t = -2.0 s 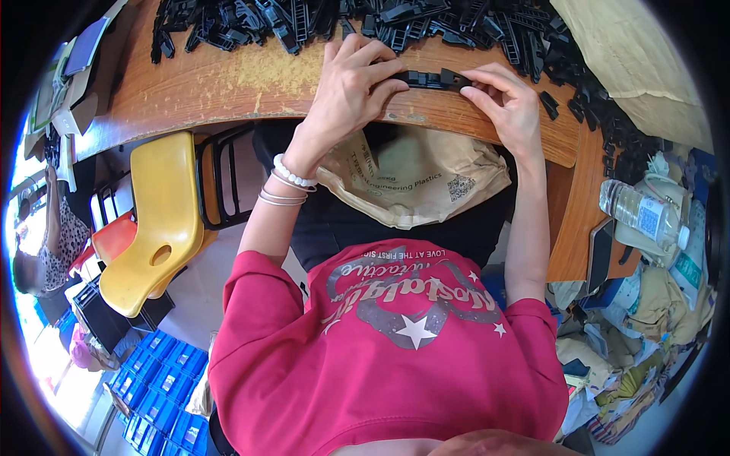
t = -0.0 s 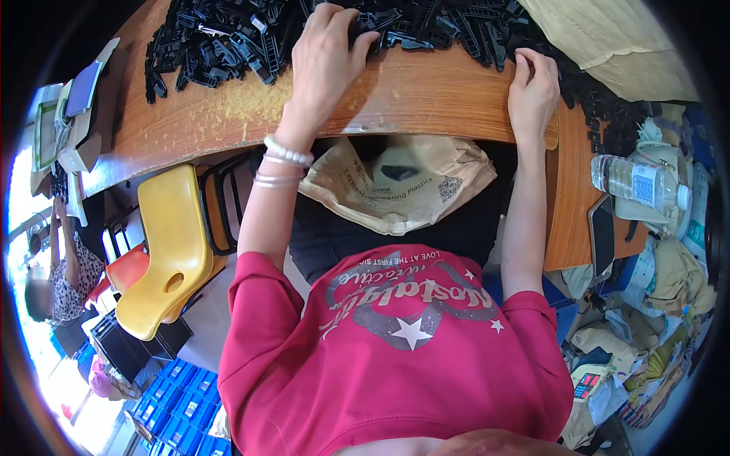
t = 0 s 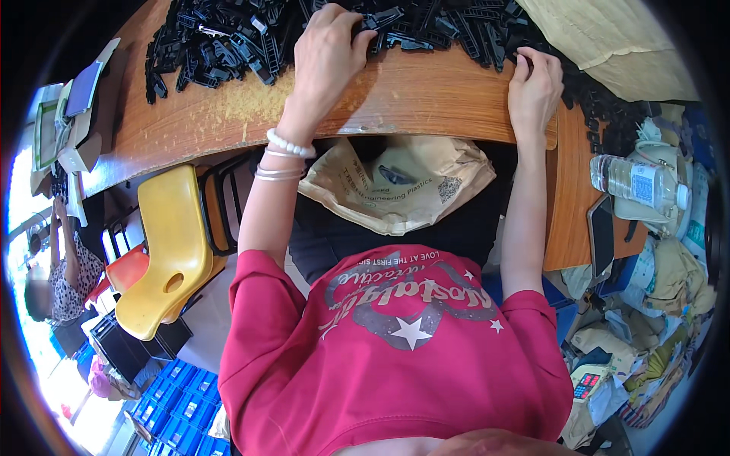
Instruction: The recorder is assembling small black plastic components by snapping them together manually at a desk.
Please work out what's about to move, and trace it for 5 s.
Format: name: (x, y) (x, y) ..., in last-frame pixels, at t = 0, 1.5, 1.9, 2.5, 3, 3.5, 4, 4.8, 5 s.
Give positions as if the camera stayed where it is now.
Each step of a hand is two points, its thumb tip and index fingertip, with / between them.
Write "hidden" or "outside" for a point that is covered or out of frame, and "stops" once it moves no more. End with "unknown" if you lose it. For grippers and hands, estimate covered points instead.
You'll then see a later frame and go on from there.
long black plastic piece: (376, 21) (413, 106) (401, 172) hidden hidden hidden hidden hidden hidden
small black plastic clip: (517, 56) (431, 108) (414, 180) hidden hidden hidden hidden hidden hidden
long black plastic piece: hidden hidden hidden (421, 81) (427, 98) (421, 103) (407, 180) hidden hidden
small black plastic clip: hidden hidden (501, 69) (500, 93) (457, 103) (440, 104) (413, 191) hidden hidden
long black plastic piece: hidden hidden hidden (425, 47) (425, 47) (425, 47) (435, 53) (435, 83) (435, 85)
small black plastic clip: hidden hidden hidden (496, 71) (496, 71) (496, 71) (490, 71) (463, 93) (452, 91)
left hand: (371, 36)/(364, 21) (408, 114)/(409, 99) (419, 60)/(418, 45) (425, 87)/(418, 71) (418, 103)/(418, 86) (417, 108)/(420, 91) (432, 61)/(433, 50) (421, 84)/(422, 67) (423, 84)/(424, 72)
right hand: (520, 57)/(521, 52) (440, 120)/(439, 102) (502, 76)/(510, 58) (503, 97)/(504, 78) (459, 113)/(455, 90) (447, 113)/(443, 91) (492, 78)/(498, 60) (461, 103)/(464, 85) (456, 100)/(461, 85)

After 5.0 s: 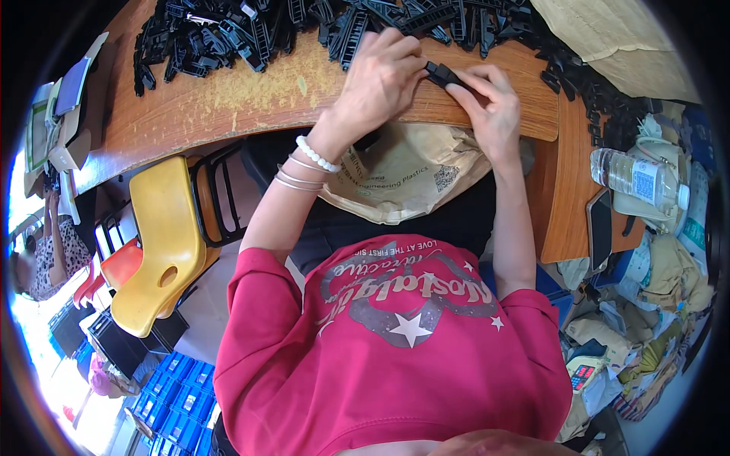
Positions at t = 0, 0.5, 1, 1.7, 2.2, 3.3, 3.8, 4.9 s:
long black plastic piece: (431, 72) (401, 163) hidden hidden hidden hidden hidden hidden
small black plastic clip: (448, 78) (413, 166) hidden hidden hidden hidden hidden hidden
long black plastic piece: hidden hidden (465, 63) (449, 88) (436, 119) hidden hidden hidden
small black plastic clip: hidden hidden (511, 65) (477, 89) (440, 139) hidden hidden hidden
long black plastic piece: hidden hidden hidden hidden hidden (412, 85) (408, 149) hidden
small black plastic clip: hidden hidden hidden hidden hidden (443, 85) (413, 157) hidden
left hand: (418, 70)/(420, 59) (437, 24)/(435, 19) (447, 64)/(454, 45) (433, 91)/(429, 75) (416, 75)/(417, 57) (395, 92)/(397, 74) (397, 50)/(403, 40) (400, 81)/(403, 65)
right hand: (452, 87)/(458, 72) (510, 42)/(510, 23) (498, 72)/(509, 66) (479, 100)/(480, 83) (479, 76)/(484, 62) (448, 97)/(444, 78) (497, 61)/(495, 51) (452, 93)/(450, 76)

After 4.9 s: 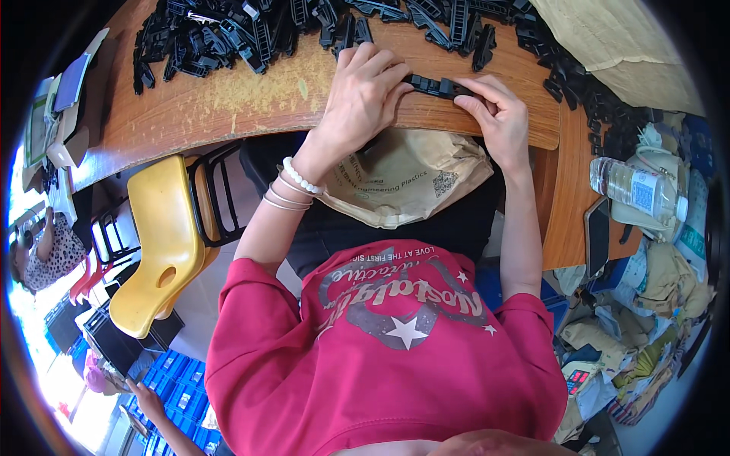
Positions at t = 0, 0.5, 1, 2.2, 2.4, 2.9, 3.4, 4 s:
yellow plastic chair: (161, 245) (161, 245) (161, 245) (161, 245) (161, 245) (161, 245) (160, 244) (137, 232)
long black plastic piece: (424, 84) (414, 133) hidden hidden hidden hidden hidden hidden
small black plastic clip: (455, 90) (438, 142) hidden hidden hidden hidden hidden hidden
long black plastic piece: hidden hidden (377, 30) (409, 84) (409, 89) (415, 117) hidden hidden
small black plastic clip: hidden hidden hidden (452, 88) (439, 89) (434, 129) hidden hidden
left hand: (403, 85)/(407, 69) (393, 82)/(397, 65) (407, 77)/(410, 65) (391, 93)/(388, 75) (394, 97)/(390, 82) (321, 149)/(297, 132) (159, 311)/(156, 301) (130, 292)/(128, 284)
right hand: (455, 99)/(454, 82) (487, 93)/(484, 84) (496, 75)/(502, 68) (446, 100)/(456, 82) (439, 101)/(440, 80) (451, 90)/(446, 88) (456, 78)/(454, 79) (457, 70)/(456, 72)

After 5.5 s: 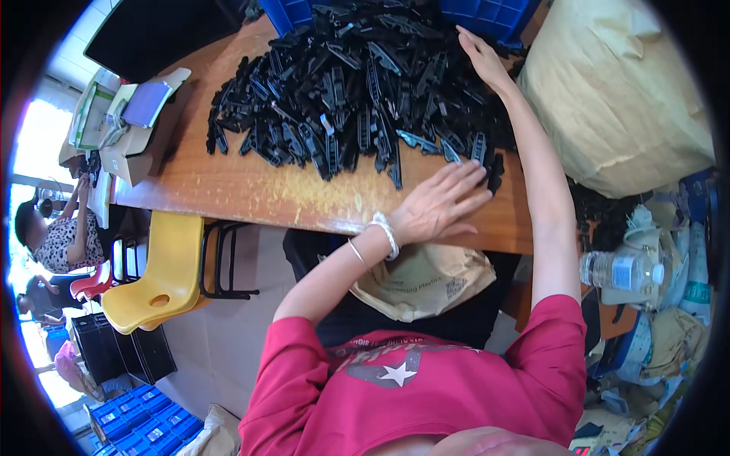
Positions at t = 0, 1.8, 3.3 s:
large tan paper sack: (610, 97) (610, 97) (615, 154)
left hand: (474, 230)/(490, 192) (489, 226)/(503, 202) (549, 112)/(543, 113)
right hand: (463, 38)/(460, 27) (516, 55)/(525, 56) (532, 176)/(567, 171)

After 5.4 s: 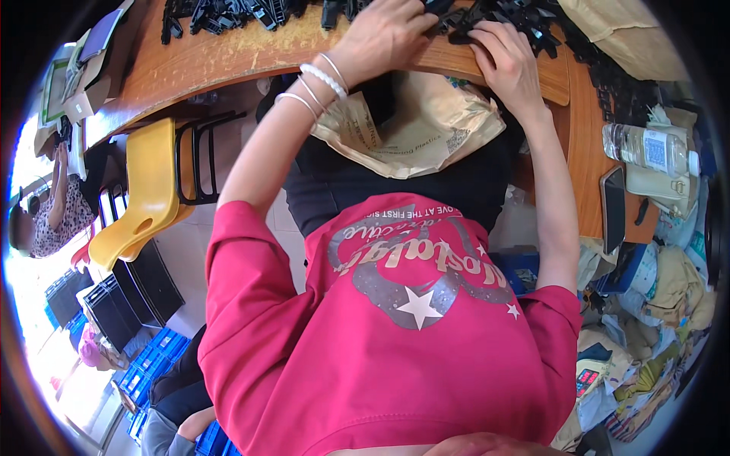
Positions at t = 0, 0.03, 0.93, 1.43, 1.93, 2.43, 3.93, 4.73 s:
long black plastic piece: hidden hidden (416, 18) (429, 56) (414, 122) hidden hidden hidden
small black plastic clip: hidden hidden (468, 49) (458, 61) (426, 127) hidden hidden hidden
long black plastic piece: hidden hidden (444, 18) (444, 18) (450, 12) (461, 43) (454, 62) (401, 114)
small black plastic clip: hidden hidden hidden hidden (515, 55) (507, 55) (483, 72) hidden
left hand: (422, 35)/(433, 18) (419, 32)/(432, 15) (413, 37)/(401, 31) (406, 63)/(414, 45) (418, 47)/(441, 20) (441, 72)/(462, 57) (431, 58)/(438, 44) (419, 20)/(433, 6)
right hand: (474, 42)/(474, 34) (473, 40)/(474, 33) (467, 60)/(473, 45) (461, 72)/(461, 55) (522, 66)/(517, 52) (518, 66)/(516, 49) (482, 82)/(489, 67) (510, 58)/(513, 52)

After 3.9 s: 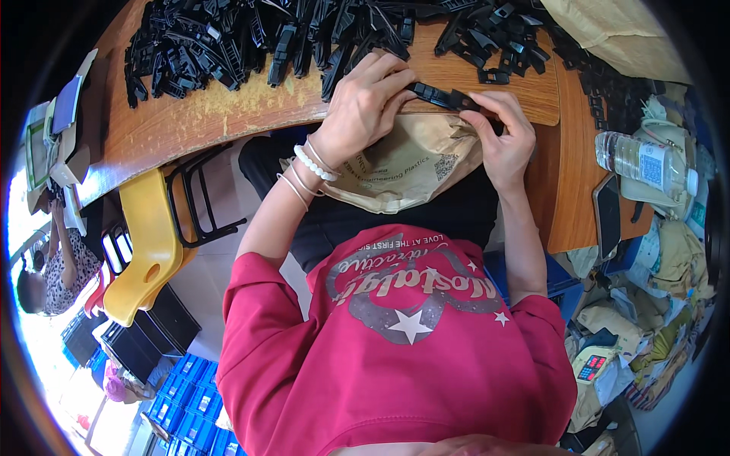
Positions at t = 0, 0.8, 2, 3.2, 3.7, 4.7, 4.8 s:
long black plastic piece: (431, 95) (383, 160) hidden hidden hidden hidden hidden
long black plastic piece: (407, 27) (406, 33) (406, 97) hidden hidden hidden hidden
small black plastic clip: (494, 76) (493, 73) (428, 98) hidden hidden hidden hidden
long black plastic piece: hidden hidden hidden (424, 91) (388, 160) hidden hidden
small black plastic clip: hidden hidden hidden hidden (476, 49) (454, 85) (452, 88)
left hand: (406, 95)/(412, 78) (389, 53)/(402, 35) (419, 102)/(417, 81) (413, 96)/(420, 80) (420, 28)/(417, 9) (405, 89)/(407, 70) (406, 91)/(409, 72)
right hand: (463, 113)/(470, 96) (492, 79)/(495, 72) (437, 103)/(438, 85) (449, 104)/(448, 81) (474, 54)/(481, 39) (461, 95)/(457, 76) (459, 95)/(455, 76)

